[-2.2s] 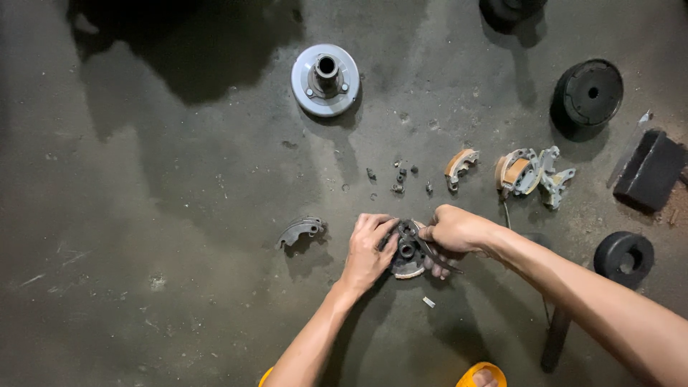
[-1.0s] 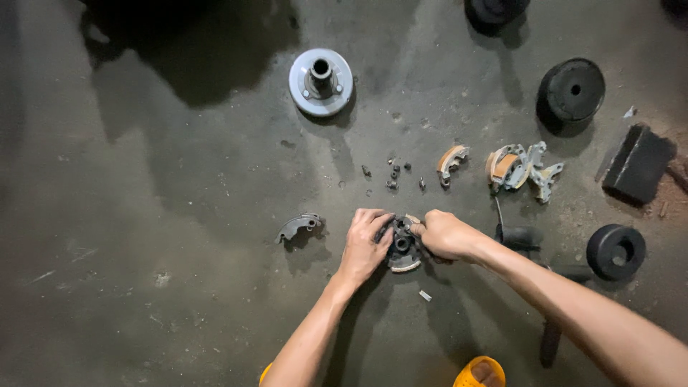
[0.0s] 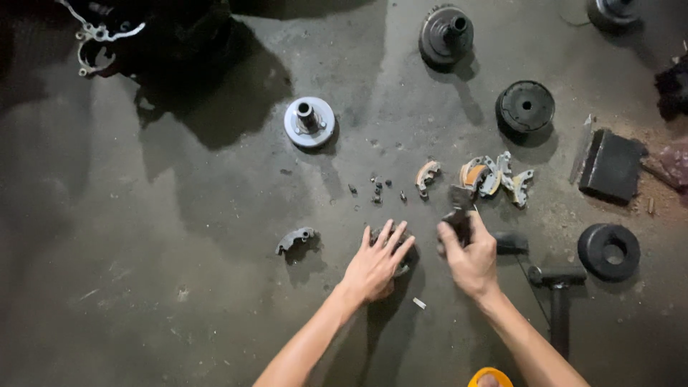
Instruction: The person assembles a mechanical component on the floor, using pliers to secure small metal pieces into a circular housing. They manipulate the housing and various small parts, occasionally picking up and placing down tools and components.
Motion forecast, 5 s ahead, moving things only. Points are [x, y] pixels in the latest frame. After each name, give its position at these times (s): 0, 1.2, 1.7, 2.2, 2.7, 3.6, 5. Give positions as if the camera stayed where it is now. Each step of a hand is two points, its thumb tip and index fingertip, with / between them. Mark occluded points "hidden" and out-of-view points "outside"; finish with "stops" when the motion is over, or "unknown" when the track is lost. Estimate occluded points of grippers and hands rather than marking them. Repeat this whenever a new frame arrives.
metal pliers: [458, 215] [407, 253] [409, 257] [410, 258] [436, 280] [418, 252] [418, 250]
left hand: [384, 276]/[407, 238] [388, 242]/[387, 237] [395, 245]/[395, 245] [397, 248]/[399, 247] [390, 223]/[386, 224] [391, 234]/[393, 225] [389, 231]/[388, 232]
right hand: [442, 224]/[442, 225] [406, 260]/[408, 282] [408, 262]/[412, 277] [409, 263]/[409, 281] [437, 284]/[430, 298] [420, 239]/[417, 253] [411, 235]/[419, 253]

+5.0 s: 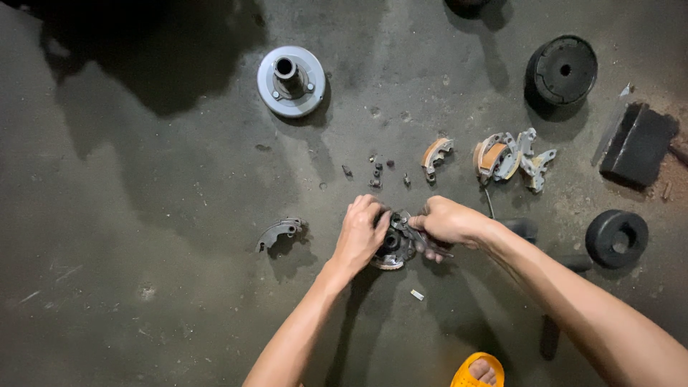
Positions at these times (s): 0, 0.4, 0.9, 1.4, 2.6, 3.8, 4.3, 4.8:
metal pliers: [420, 239] [421, 239] [418, 236] [424, 206] [460, 224] [414, 248] [416, 250] [433, 221]
left hand: [388, 215]/[386, 217] [385, 223]/[388, 214] [387, 223]/[389, 213] [389, 263]/[374, 205] [314, 169]/[315, 169] [405, 247]/[406, 249] [383, 228]/[383, 225] [362, 268]/[353, 270]
right hand: [413, 221]/[422, 242] [413, 221]/[421, 243] [415, 221]/[426, 243] [419, 208]/[426, 223] [442, 228]/[437, 235] [416, 258]/[410, 273] [419, 254]/[413, 267] [429, 233]/[429, 230]

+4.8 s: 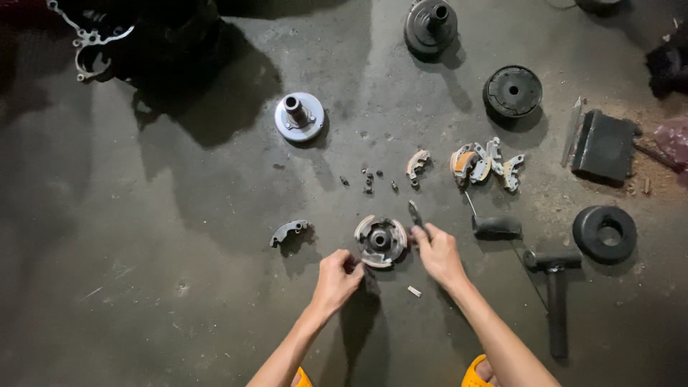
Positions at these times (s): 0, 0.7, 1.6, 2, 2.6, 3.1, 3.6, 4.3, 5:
metal pliers: [418, 221] [402, 252] [415, 284] [416, 262] [406, 244] [407, 242] [408, 240] [386, 222] [450, 226]
left hand: [362, 268]/[354, 270] [384, 255]/[384, 255] [377, 211]/[374, 213] [375, 223]/[377, 213] [375, 223]/[380, 214] [376, 226]/[379, 215] [375, 224]/[380, 216] [386, 269]/[364, 220] [381, 270]/[369, 222]
right hand: [413, 229]/[418, 233] [387, 258]/[390, 265] [406, 291]/[410, 306] [403, 246]/[405, 256] [396, 223]/[398, 239] [396, 219]/[401, 237] [396, 222]/[404, 240] [383, 221]/[392, 232] [403, 229]/[402, 228]

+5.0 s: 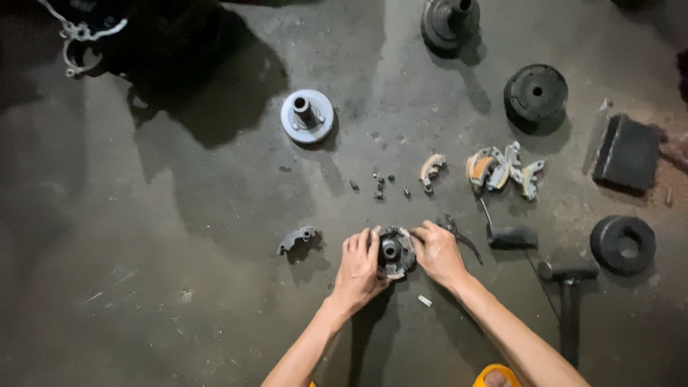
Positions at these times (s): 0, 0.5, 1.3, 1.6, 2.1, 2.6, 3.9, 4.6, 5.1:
round clutch assembly with three shoes: [390, 253] [387, 247] [386, 234] [386, 234] [386, 234] [386, 234] [383, 232] [384, 232] [388, 234]
metal pliers: [460, 236] [460, 236] [485, 251] [412, 276] [421, 285] [412, 295] [422, 258] [419, 261] [420, 254]
small metal spring: [354, 185] [354, 185] [353, 190] [374, 230] [399, 262] [396, 279] [387, 247] [398, 256] [407, 262]
left hand: [386, 281]/[375, 232] [384, 277]/[375, 226] [347, 193]/[352, 184] [376, 243]/[371, 220] [400, 279]/[402, 269] [401, 294]/[401, 281] [387, 250]/[386, 250] [389, 250]/[389, 247] [407, 272]/[408, 268]
right hand: [411, 239]/[410, 238] [414, 237]/[416, 235] [476, 246]/[470, 246] [410, 283]/[411, 301] [411, 287]/[427, 306] [404, 303]/[417, 319] [418, 261]/[411, 273] [416, 263]/[412, 275] [410, 262]/[414, 266]

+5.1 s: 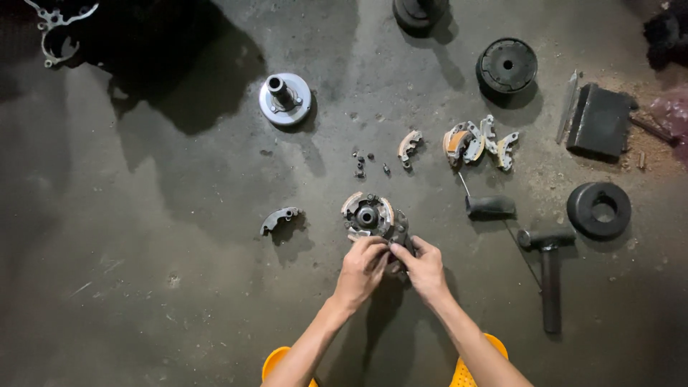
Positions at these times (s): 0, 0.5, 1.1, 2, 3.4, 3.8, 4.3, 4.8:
metal pliers: [402, 238] [411, 233] [400, 248] [422, 245] [389, 258] [389, 270] [408, 217] [395, 239]
small metal spring: [388, 245] [370, 239] hidden hidden hidden hidden hidden hidden
small metal spring: [360, 174] [360, 174] [360, 174] [360, 174] [369, 241] [374, 254] [337, 245] [340, 217]
left hand: [388, 254]/[388, 250] [368, 243]/[372, 239] [368, 235]/[368, 233] [357, 214]/[356, 201] [378, 258]/[376, 244] [371, 267]/[381, 250] [335, 251]/[333, 249] [340, 223]/[341, 219]
right hand: [392, 245]/[396, 250] [403, 239]/[400, 248] [397, 254]/[393, 261] [410, 254]/[407, 257] [378, 276]/[393, 278] [382, 282]/[393, 293] [404, 227]/[404, 232] [388, 244]/[378, 259]

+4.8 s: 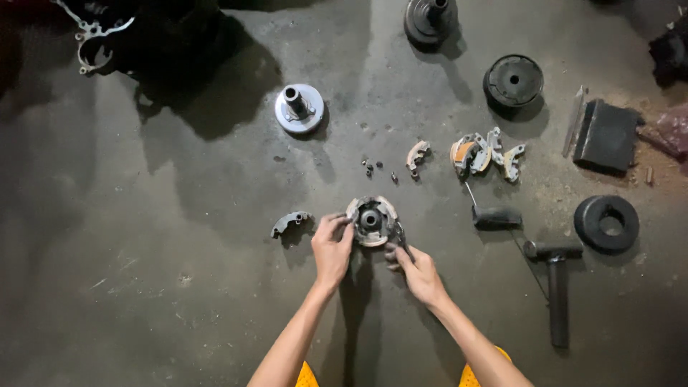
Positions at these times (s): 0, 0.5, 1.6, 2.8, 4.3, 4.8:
metal pliers: [403, 242] [414, 248] [399, 237] [405, 242] [431, 232] [402, 249]
small metal spring: [349, 220] [374, 229] hidden hidden hidden hidden
small metal spring: [393, 177] [393, 177] [393, 177] [393, 177] hidden [373, 218]
left hand: [350, 225]/[351, 221] [377, 230]/[376, 230] [381, 231]/[375, 230] [378, 228]/[377, 228] [396, 180]/[394, 180] [370, 227]/[376, 215]
right hand: [396, 247]/[386, 261] [411, 253]/[401, 264] [398, 242]/[396, 246] [404, 250]/[404, 255] [423, 240]/[414, 238] [401, 255]/[408, 270]

